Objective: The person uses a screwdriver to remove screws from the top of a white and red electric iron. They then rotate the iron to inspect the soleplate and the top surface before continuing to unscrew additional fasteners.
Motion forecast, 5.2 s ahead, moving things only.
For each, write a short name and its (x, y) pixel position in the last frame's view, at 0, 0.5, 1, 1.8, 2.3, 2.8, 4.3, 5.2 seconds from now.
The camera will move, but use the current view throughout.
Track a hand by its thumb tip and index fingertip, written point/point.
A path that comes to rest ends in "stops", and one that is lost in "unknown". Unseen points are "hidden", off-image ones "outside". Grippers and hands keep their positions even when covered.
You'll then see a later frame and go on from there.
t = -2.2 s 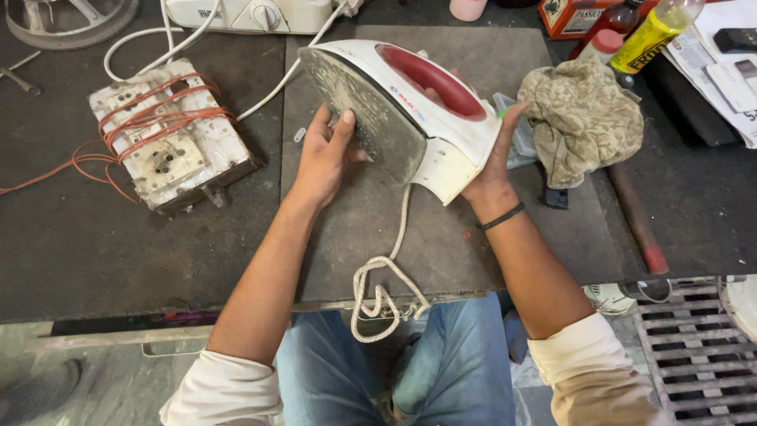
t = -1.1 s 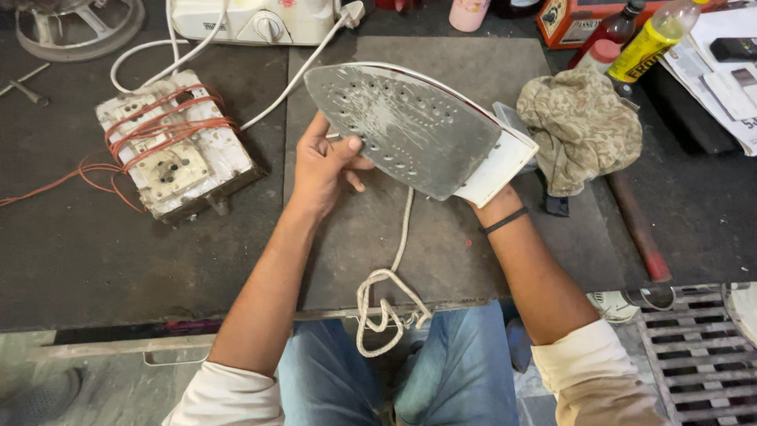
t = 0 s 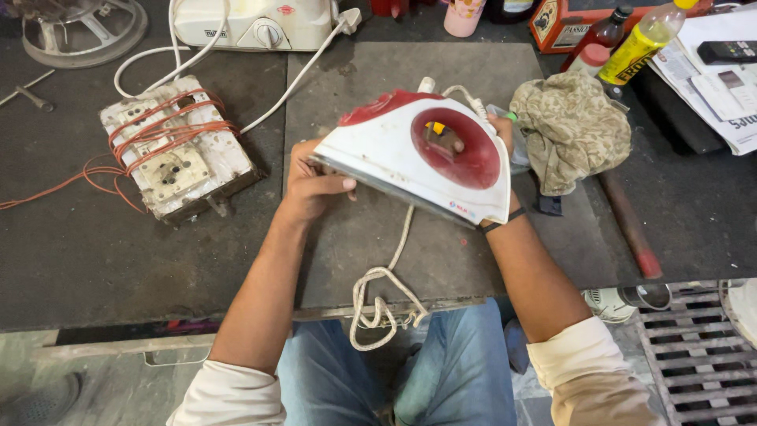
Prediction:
white and red electric iron: (420, 154) (445, 195) (415, 168) (432, 204) (432, 190) (428, 198) (386, 149) (383, 148)
green-handled screwdriver: (510, 117) (529, 135) (514, 137) (491, 135) (491, 131) (489, 131) (479, 142) (474, 150)
left hand: (350, 183)/(357, 157) (377, 206)/(383, 182) (360, 165)/(371, 151) (368, 251)/(389, 207) (372, 232)/(394, 183) (366, 236)/(406, 166) (308, 153)/(332, 114) (309, 141)/(356, 126)
right hand: (484, 119)/(447, 116) (510, 130)/(475, 121) (489, 124)/(458, 120) (470, 119)/(446, 127) (471, 114)/(446, 122) (478, 119)/(444, 123) (466, 130)/(447, 135) (466, 157)/(449, 137)

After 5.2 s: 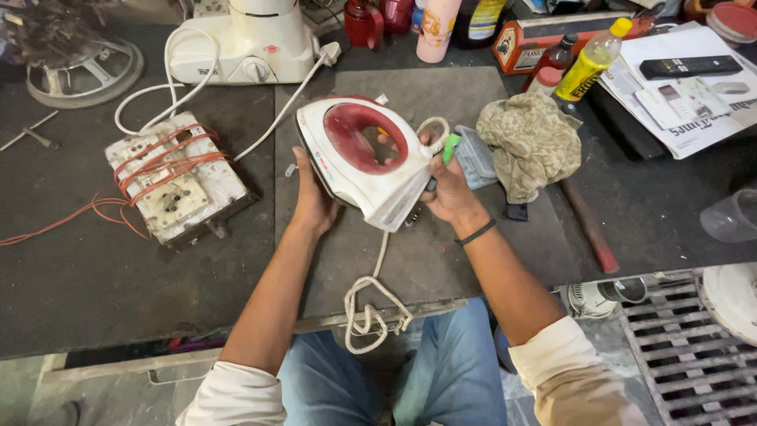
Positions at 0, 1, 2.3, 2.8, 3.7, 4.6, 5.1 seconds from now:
white and red electric iron: (364, 156) (365, 176) (360, 165) (351, 163) (360, 161) stops
green-handled screwdriver: (447, 154) (399, 165) (431, 232) (425, 234) (386, 239) (404, 239) (409, 230)
left hand: (295, 152)/(339, 137) (363, 192)/(352, 165) (356, 177)/(358, 159) (334, 169)/(346, 151) (354, 172)/(356, 154) (372, 181)/(367, 164) (377, 189)/(365, 159)
right hand: (439, 161)/(425, 143) (376, 188)/(377, 147) (420, 239)/(415, 215) (398, 237)/(412, 217) (371, 218)/(381, 224) (386, 267)/(400, 219) (410, 229)/(392, 232)

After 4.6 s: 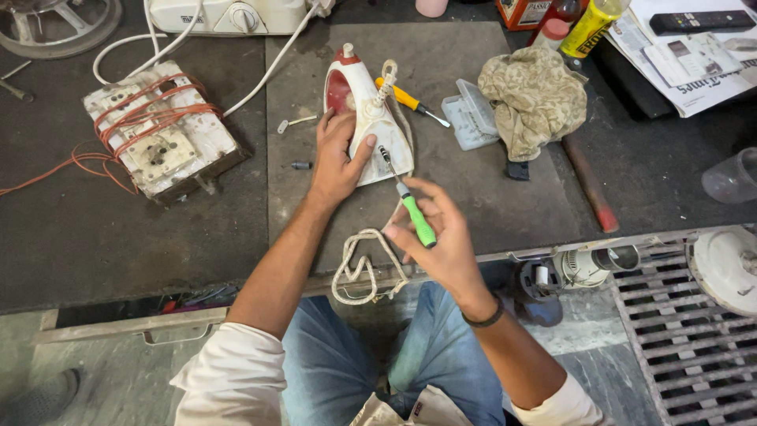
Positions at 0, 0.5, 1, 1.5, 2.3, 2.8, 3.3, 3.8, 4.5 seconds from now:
white and red electric iron: (364, 121) (362, 120) (362, 115) (359, 115) (360, 115) (357, 114) (356, 114) (356, 117) (350, 114)
green-handled screwdriver: (408, 201) (412, 192) (407, 180) (397, 194) (403, 182) (415, 190) (414, 181) (397, 193) (413, 178)
left hand: (373, 140)/(367, 122) (378, 149)/(366, 116) (376, 142)/(361, 109) (376, 141)/(362, 109) (373, 140)/(358, 108) (375, 143)/(359, 109) (361, 136)/(357, 110) (375, 145)/(357, 110) (352, 133)/(349, 112)
right hand: (390, 230)/(404, 180) (414, 191)/(395, 194) (404, 188)/(416, 202) (383, 217)/(390, 164) (415, 198)/(420, 186) (422, 193)/(395, 187) (408, 186)/(419, 191) (386, 216)/(385, 171) (408, 187)/(418, 191)

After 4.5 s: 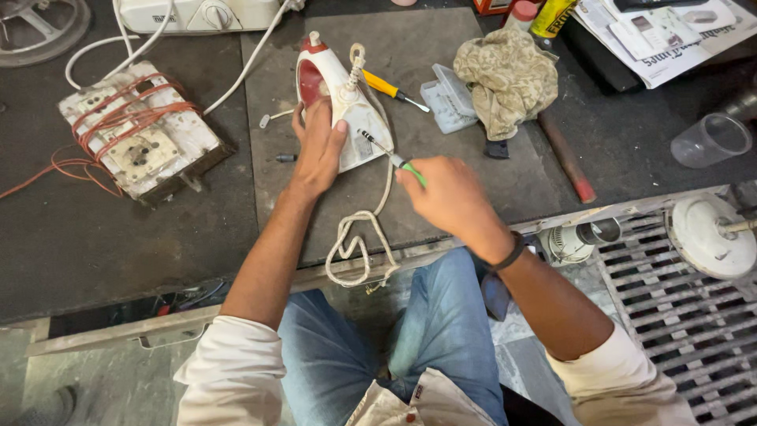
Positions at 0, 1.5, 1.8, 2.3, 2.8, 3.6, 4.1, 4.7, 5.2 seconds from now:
green-handled screwdriver: (405, 166) (397, 179) (403, 175) (393, 180) (403, 172) (397, 176) (395, 178) (395, 176) (393, 168)
right hand: (400, 174)/(410, 178) (385, 189)/(407, 176) (401, 185)/(411, 180) (393, 189)/(396, 174) (403, 184)/(408, 168) (394, 185)/(403, 169) (402, 208)/(396, 200) (397, 190)/(403, 182) (392, 198)/(401, 172)

